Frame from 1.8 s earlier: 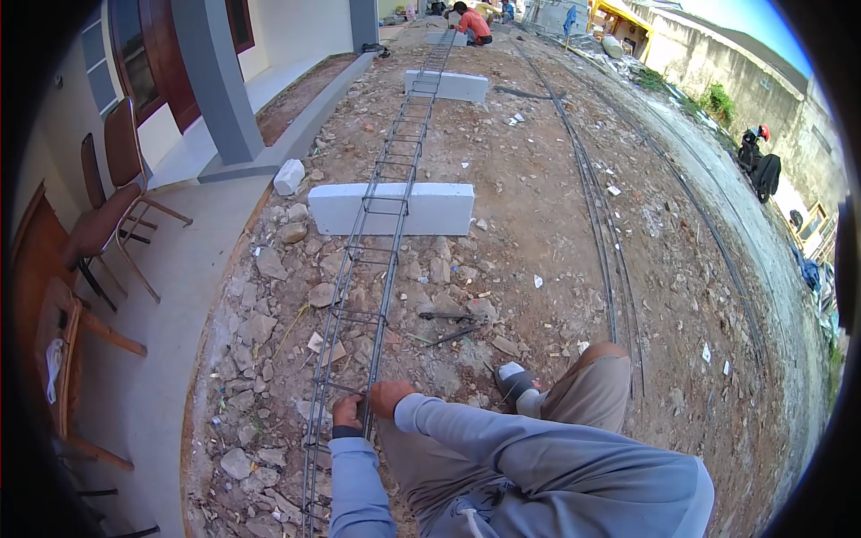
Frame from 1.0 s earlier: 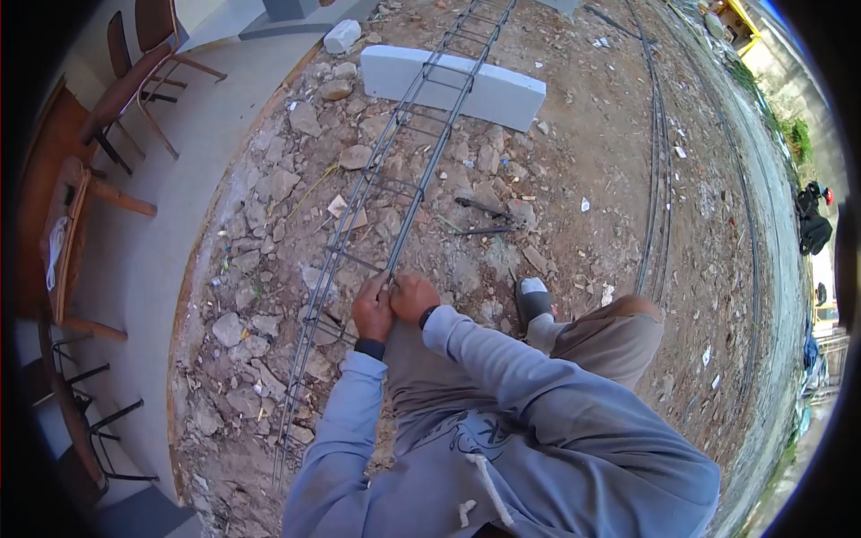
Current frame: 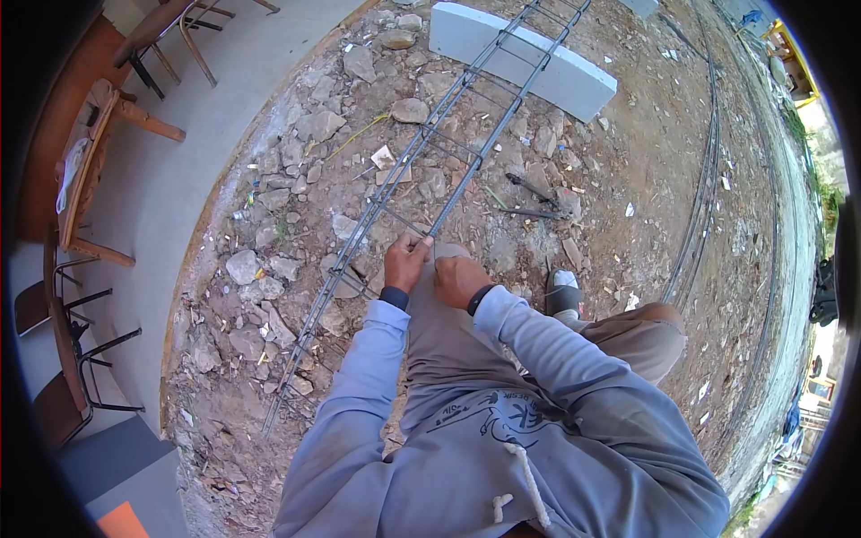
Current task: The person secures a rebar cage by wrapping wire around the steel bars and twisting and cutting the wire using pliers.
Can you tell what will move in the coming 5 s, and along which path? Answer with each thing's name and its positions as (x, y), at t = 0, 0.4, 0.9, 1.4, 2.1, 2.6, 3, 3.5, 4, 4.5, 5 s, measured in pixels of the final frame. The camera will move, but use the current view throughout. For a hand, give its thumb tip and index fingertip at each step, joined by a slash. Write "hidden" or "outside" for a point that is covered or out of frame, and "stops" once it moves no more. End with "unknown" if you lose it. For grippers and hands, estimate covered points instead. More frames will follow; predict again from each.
dark metal pliers: (542, 203) (542, 203) (542, 203) (542, 203) (546, 199) (661, 193) (578, 212) (475, 231) (472, 230) (473, 244) (488, 266)
thin tie wire: (433, 252) (435, 230) (443, 251) (453, 255) (459, 282) (461, 262) (467, 264) (445, 244) (439, 243) stops
left hand: (428, 239)/(423, 249) (429, 240)/(424, 252) (429, 239)/(421, 248) (445, 241)/(451, 251) (432, 237)/(442, 250) (439, 236)/(448, 246) (449, 249)/(455, 248) (448, 251)/(456, 249) (450, 251)/(458, 249) (447, 251)/(456, 252) (452, 233)/(469, 230)
right hand: (441, 276)/(444, 272) (447, 224)/(451, 222) (465, 277)/(465, 280) (531, 223)/(526, 238) (551, 207)/(548, 211) (662, 205)/(654, 186) (577, 192)/(554, 189) (511, 247)/(503, 224) (502, 232)/(484, 202) (505, 247)/(508, 235) (491, 276)/(498, 280)

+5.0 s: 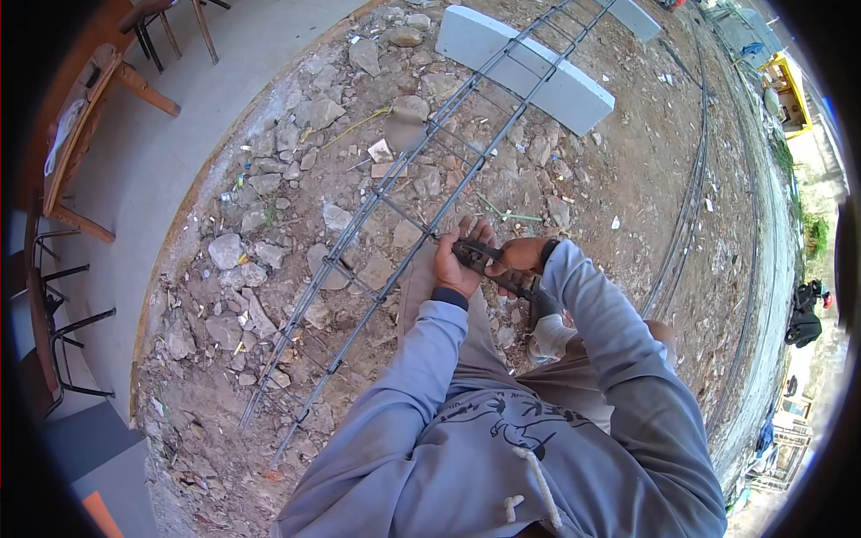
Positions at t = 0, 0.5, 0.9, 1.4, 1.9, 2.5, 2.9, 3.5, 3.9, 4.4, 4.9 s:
dark metal pliers: (487, 262) (488, 255) (493, 262) (497, 249) (490, 250) (487, 255) (490, 245) (480, 262) (480, 258) (470, 276) (475, 269)
left hand: (453, 227)/(469, 226) (457, 224)/(463, 230) (452, 229)/(473, 236) (454, 222)/(469, 224) (457, 228)/(473, 232) (454, 227)/(471, 229) (456, 219)/(471, 224) (453, 226)/(468, 228) (448, 227)/(465, 232) (443, 239)/(467, 243) (449, 227)/(462, 230)
right hand: (488, 273)/(493, 278) (513, 275)/(519, 249) (502, 276)/(504, 287) (515, 268)/(524, 233) (517, 260)/(523, 251) (504, 281)/(516, 246) (516, 260)/(521, 244) (493, 286)/(506, 286) (508, 278)/(514, 263) (485, 288)/(487, 300) (489, 287)/(494, 296)

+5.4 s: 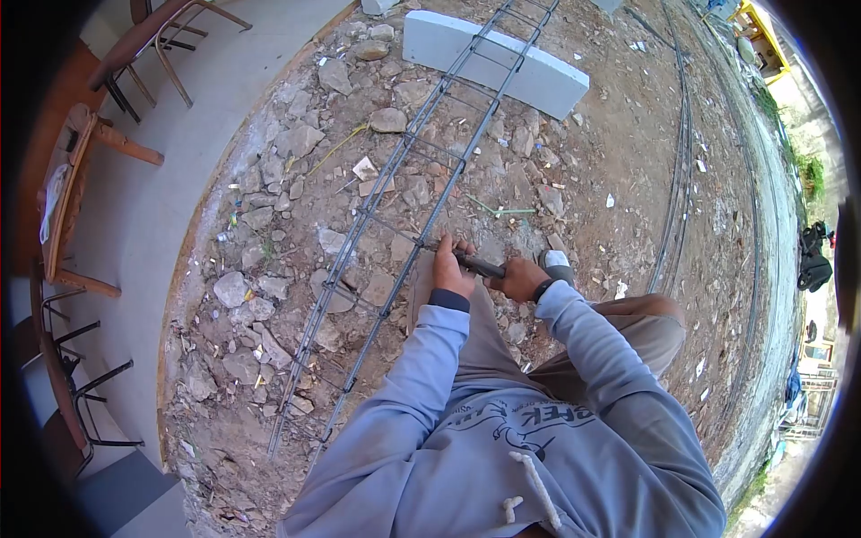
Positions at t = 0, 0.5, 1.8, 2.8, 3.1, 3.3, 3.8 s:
dark metal pliers: (478, 265) (482, 265) (545, 161) stops
thin tie wire: hidden hidden (487, 178) (461, 166) (455, 166) (465, 163) (464, 165)
left hand: (441, 235)/(452, 241) (452, 238)/(460, 240) (469, 170)/(465, 171) (455, 162)/(443, 149) (451, 164)/(447, 153) (462, 165)/(461, 157) (464, 155)/(458, 160)
right hand: (491, 285)/(504, 285) (496, 286)/(507, 262) (504, 187)/(498, 184) (465, 162)/(453, 161) (460, 165)/(453, 166) (468, 163)/(464, 161) (471, 166)/(469, 163)

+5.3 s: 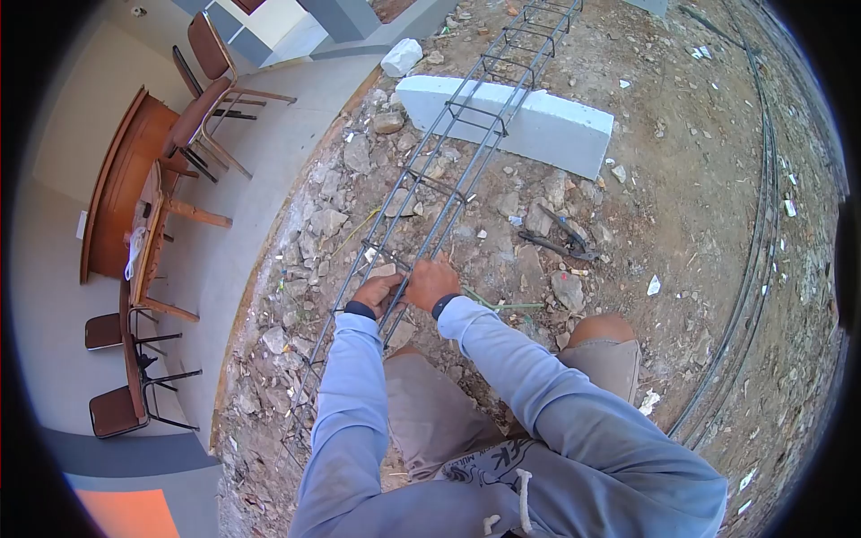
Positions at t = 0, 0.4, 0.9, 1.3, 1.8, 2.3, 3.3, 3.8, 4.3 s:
dark metal pliers: (562, 239) (562, 239) (562, 239) (562, 239) (562, 239) (562, 239) (562, 239) (548, 231) (557, 211)
left hand: (401, 277)/(407, 280) (404, 275)/(408, 281) (404, 268)/(406, 267) (397, 271)/(400, 271) (407, 292)/(403, 276) (408, 298)/(408, 278) (404, 291)/(404, 274) (409, 276)/(405, 274) (406, 281)/(399, 277)
right hand: (409, 282)/(421, 277) (409, 284)/(421, 277) (407, 274)/(418, 275) (409, 275)/(421, 279) (414, 279)/(421, 280) (413, 304)/(420, 296) (452, 262)/(470, 265) (558, 248)/(559, 232) (560, 224)/(567, 223)

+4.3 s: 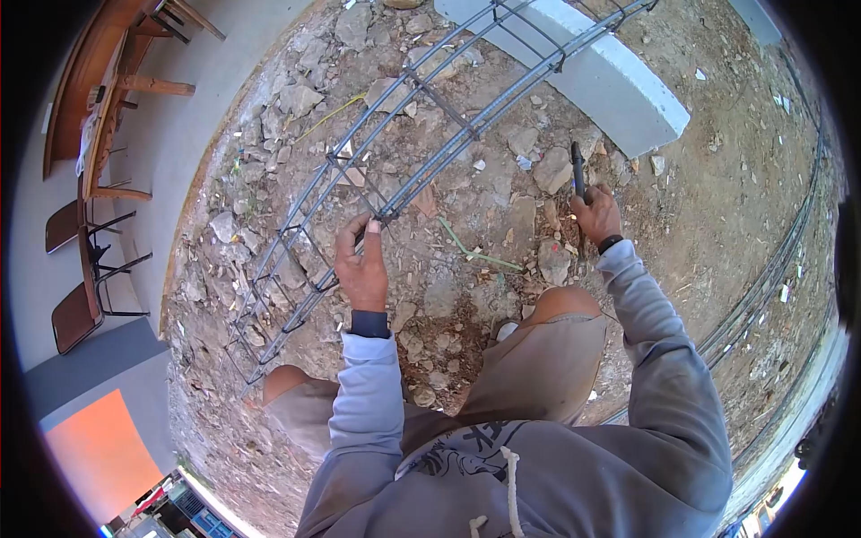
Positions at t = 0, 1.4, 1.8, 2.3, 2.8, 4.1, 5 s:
dark metal pliers: (580, 182) (404, 296) (405, 284) (429, 246) (428, 252) (454, 240) (459, 226)
thin tie wire: (381, 219) (345, 245) (355, 236) (388, 222) (389, 229) (393, 213) (397, 211)
left hand: (373, 229)/(365, 219) (358, 243)/(381, 243) (368, 252)/(403, 246) (394, 237)/(402, 230) (391, 240)/(396, 236) (397, 198)/(419, 214) (406, 194)/(428, 198)
right hand: (578, 200)/(584, 199) (449, 321)/(438, 278) (428, 307)/(443, 283) (451, 276)/(459, 242) (447, 280)/(461, 242) (484, 265)/(498, 237) (497, 245)/(502, 209)

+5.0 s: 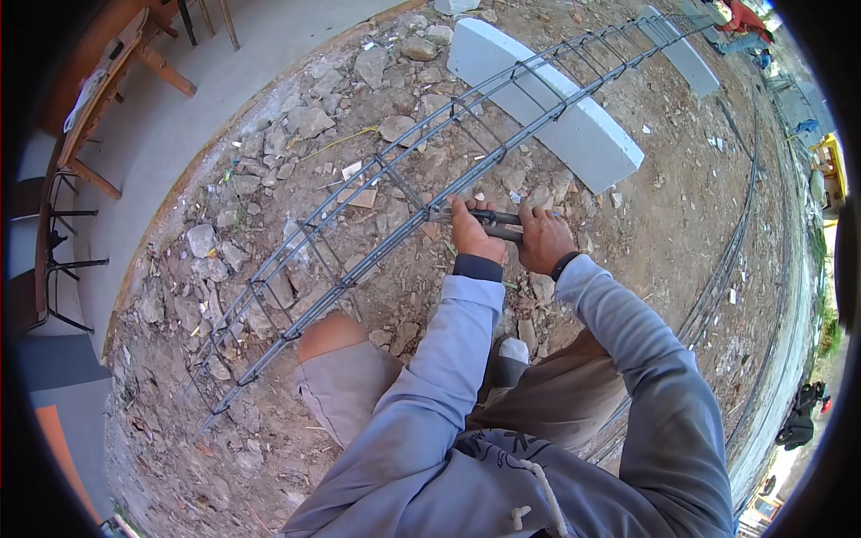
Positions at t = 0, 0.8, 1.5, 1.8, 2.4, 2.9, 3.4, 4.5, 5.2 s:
dark metal pliers: (495, 223) (499, 231) (501, 239) (499, 223) (497, 229) (495, 244) (500, 228) (491, 238) (490, 253)
left hand: (448, 196)/(467, 201) (457, 197)/(474, 208) (460, 203)/(480, 201) (453, 197)/(469, 198) (457, 196)/(470, 205) (455, 201)/(471, 212) (459, 194)/(472, 202) (458, 212)/(465, 212) (457, 219)/(460, 221)
right hand: (525, 240)/(527, 212) (520, 258)/(535, 216) (505, 253)/(527, 268) (514, 257)/(536, 206) (525, 245)/(527, 231) (510, 270)/(527, 251) (526, 245)/(532, 232) (513, 261)/(522, 239) (504, 271)/(511, 248)

